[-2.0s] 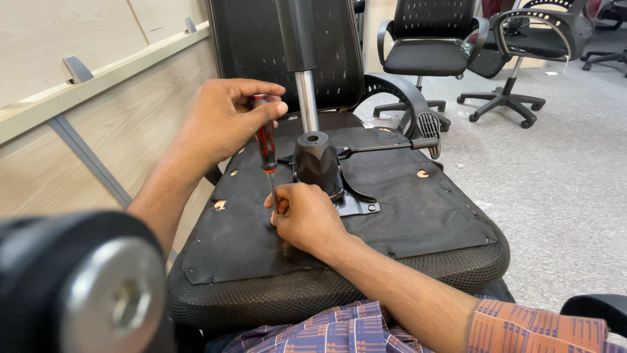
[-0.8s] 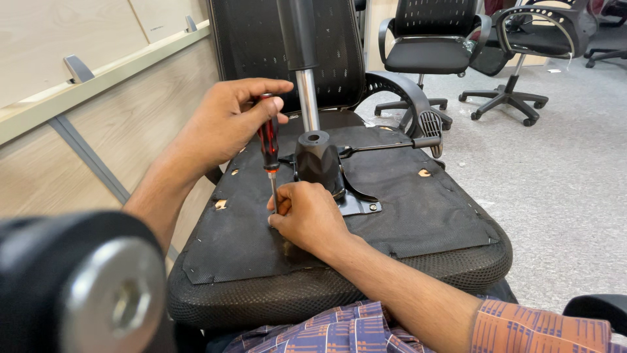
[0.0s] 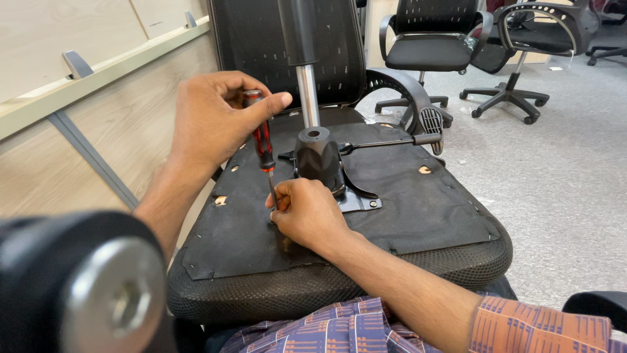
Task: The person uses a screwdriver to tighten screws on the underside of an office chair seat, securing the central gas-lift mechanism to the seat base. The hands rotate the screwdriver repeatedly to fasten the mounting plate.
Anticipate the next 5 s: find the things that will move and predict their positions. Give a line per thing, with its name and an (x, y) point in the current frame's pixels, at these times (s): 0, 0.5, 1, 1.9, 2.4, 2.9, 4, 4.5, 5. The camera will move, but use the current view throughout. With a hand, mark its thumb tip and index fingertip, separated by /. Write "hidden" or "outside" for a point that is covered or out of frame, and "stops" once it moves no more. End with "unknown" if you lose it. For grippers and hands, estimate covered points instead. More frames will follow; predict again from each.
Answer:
left hand: (278, 101)/(265, 100) (275, 108)/(248, 100) (275, 104)/(277, 90) (267, 101)/(262, 92) (255, 95)/(256, 81) (259, 106)/(246, 93) (259, 104)/(257, 82) stops

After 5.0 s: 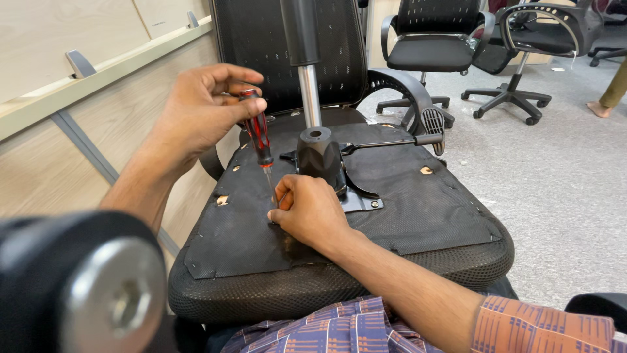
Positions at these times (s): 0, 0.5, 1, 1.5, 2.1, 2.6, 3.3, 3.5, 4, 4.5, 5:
left hand: (259, 106)/(257, 82) (273, 108)/(264, 98) (276, 109)/(268, 96) (279, 110)/(267, 94) (273, 105)/(267, 96) (279, 110)/(272, 91) (268, 102)/(269, 82) (274, 109)/(272, 91) (270, 108)/(276, 90) (274, 102)/(278, 91) (264, 105)/(268, 90)

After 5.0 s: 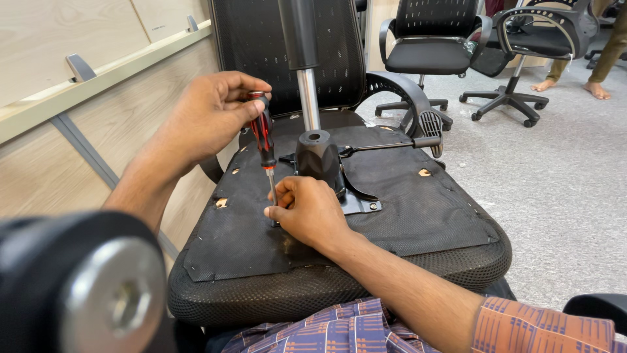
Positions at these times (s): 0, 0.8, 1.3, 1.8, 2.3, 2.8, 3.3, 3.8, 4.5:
left hand: (263, 107)/(266, 92) (276, 108)/(263, 95) (270, 110)/(257, 97) (267, 116)/(265, 92) (259, 107)/(259, 93) (265, 102)/(270, 92) (259, 93)/(270, 89) stops

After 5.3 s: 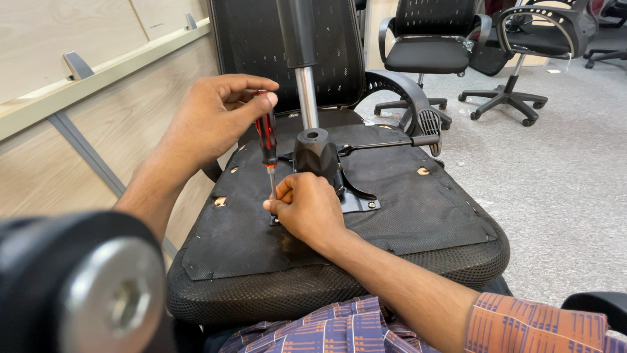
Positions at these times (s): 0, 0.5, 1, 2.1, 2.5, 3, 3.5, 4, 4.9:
red and black screwdriver: (269, 152) (269, 154) (266, 153) (270, 153) (268, 153) (270, 156) (255, 158) (272, 148) (378, 142)
left hand: (270, 102)/(274, 89) (272, 106)/(272, 90) (262, 102)/(269, 90) (269, 104)/(282, 89) (268, 115)/(271, 85) (277, 111)/(284, 81) (276, 121)/(249, 102) (286, 157)/(281, 143) (287, 142)/(297, 159)
right hand: (268, 206)/(278, 203) (265, 207)/(276, 205) (266, 203)/(270, 201) (266, 206)/(276, 204) (264, 209)/(268, 197) (271, 209)/(275, 208) (268, 207)/(277, 203) (274, 201)/(280, 202) (389, 105)/(381, 118)

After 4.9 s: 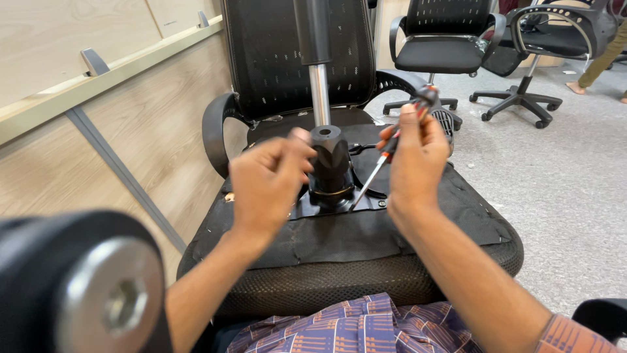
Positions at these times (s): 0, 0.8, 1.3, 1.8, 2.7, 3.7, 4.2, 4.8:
red and black screwdriver: (394, 144) (411, 132) (410, 132) (406, 130) (400, 129) (391, 140) (389, 143) (388, 146)
left hand: (302, 141)/(311, 158) (347, 142)/(342, 141) (349, 143)/(343, 142) (353, 143)/(351, 140) (293, 121)/(296, 121) (390, 205)/(385, 200) (392, 205)/(385, 202) (395, 207)/(383, 206)
right hand: (406, 107)/(398, 119) (410, 107)/(409, 103) (414, 108)/(410, 109) (408, 110)/(402, 105) (437, 80)/(396, 103) (399, 63)/(395, 71) (382, 76)/(382, 85) (375, 80)/(382, 94)

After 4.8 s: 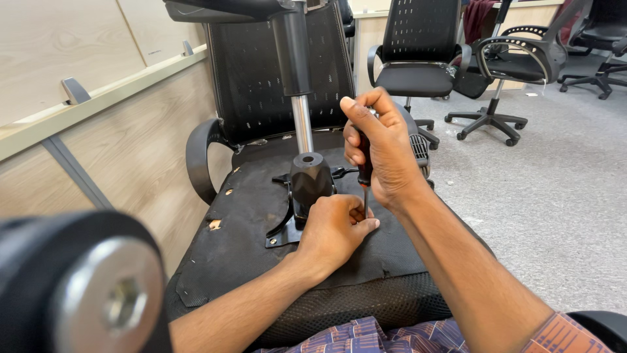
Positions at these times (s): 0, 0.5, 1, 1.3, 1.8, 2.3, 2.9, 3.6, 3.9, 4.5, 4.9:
red and black screwdriver: (365, 165) (383, 164) (368, 163) (363, 163) (363, 160) (362, 164) (371, 164) (374, 166) (365, 166) (358, 166) (342, 173)
right hand: (349, 103)/(357, 116) (397, 96)/(395, 112) (377, 96)/(370, 103) (338, 115)/(353, 108) (364, 100)/(353, 102) (364, 95)/(345, 114) (372, 94)/(364, 120) (372, 92)/(376, 118) (348, 96)/(354, 121) (327, 107)/(333, 126) (299, 126)/(317, 148)

